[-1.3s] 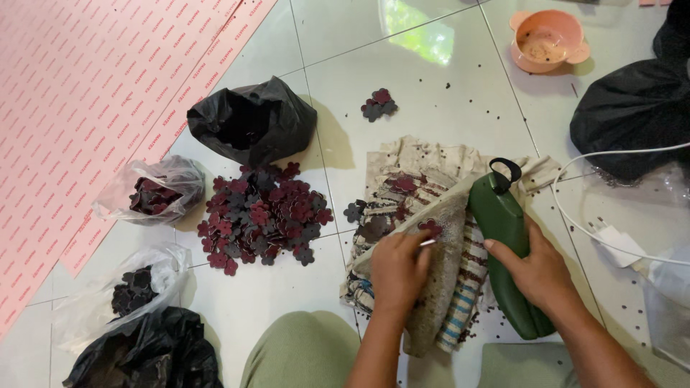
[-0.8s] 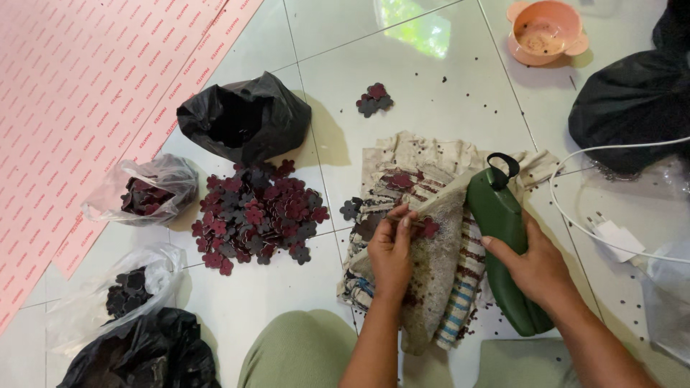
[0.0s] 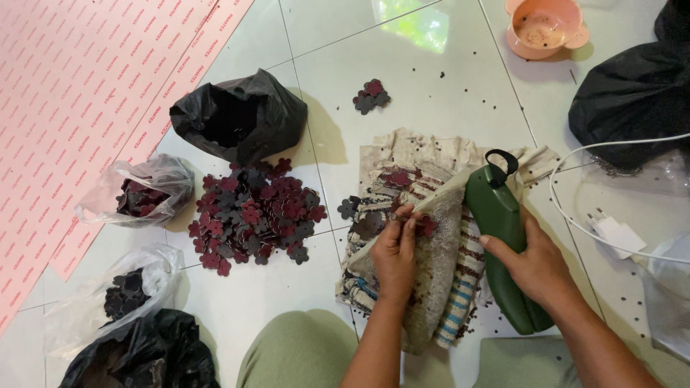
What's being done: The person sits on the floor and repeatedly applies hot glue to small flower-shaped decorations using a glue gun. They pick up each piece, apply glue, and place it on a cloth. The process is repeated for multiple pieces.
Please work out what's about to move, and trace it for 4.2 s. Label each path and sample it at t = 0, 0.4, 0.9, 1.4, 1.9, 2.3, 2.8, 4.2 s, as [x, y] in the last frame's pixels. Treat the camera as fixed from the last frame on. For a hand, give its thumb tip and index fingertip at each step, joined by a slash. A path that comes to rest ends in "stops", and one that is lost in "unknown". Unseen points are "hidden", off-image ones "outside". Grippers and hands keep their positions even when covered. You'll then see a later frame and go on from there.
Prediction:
green plastic shoe last with black strap: [503, 246] [512, 245] [444, 252] [556, 266] [596, 261] [493, 268] [499, 273] [510, 240]
small metal hole punch: [406, 218] [418, 223] [425, 222] [432, 222] [433, 222] [426, 218] hidden [388, 168]
left hand: [411, 221]/[414, 213] [427, 226]/[425, 213] [427, 236]/[433, 222] [429, 232]/[433, 214] [429, 231]/[432, 215] [427, 227]/[428, 212] [406, 222]/[405, 214] [404, 174]/[395, 175]
right hand: [486, 242]/[518, 204] [493, 243]/[534, 195] [446, 286]/[468, 225] [481, 304]/[536, 229] [490, 312]/[521, 247] [474, 272]/[514, 216] [489, 266]/[507, 241] [500, 234]/[521, 213]

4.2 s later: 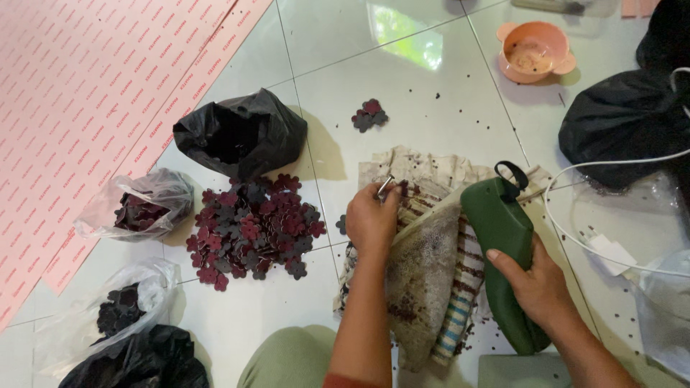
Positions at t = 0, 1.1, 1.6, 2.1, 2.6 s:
green plastic shoe last with black strap: [505, 259] [506, 256] [505, 259] [448, 275] [543, 307]
small metal hole punch: [384, 186] [393, 238] [407, 236] [417, 238] [427, 240]
maroon flower cutout: [400, 190] [422, 245] [422, 245] hidden hidden
left hand: [399, 193]/[391, 194] [403, 238]/[404, 231] [420, 241]/[419, 233] [424, 256]/[426, 245] [426, 253]/[429, 237]
right hand: [494, 253]/[514, 233] [494, 254]/[515, 229] [493, 255]/[517, 224] [449, 311]/[472, 243] [452, 311]/[484, 248]

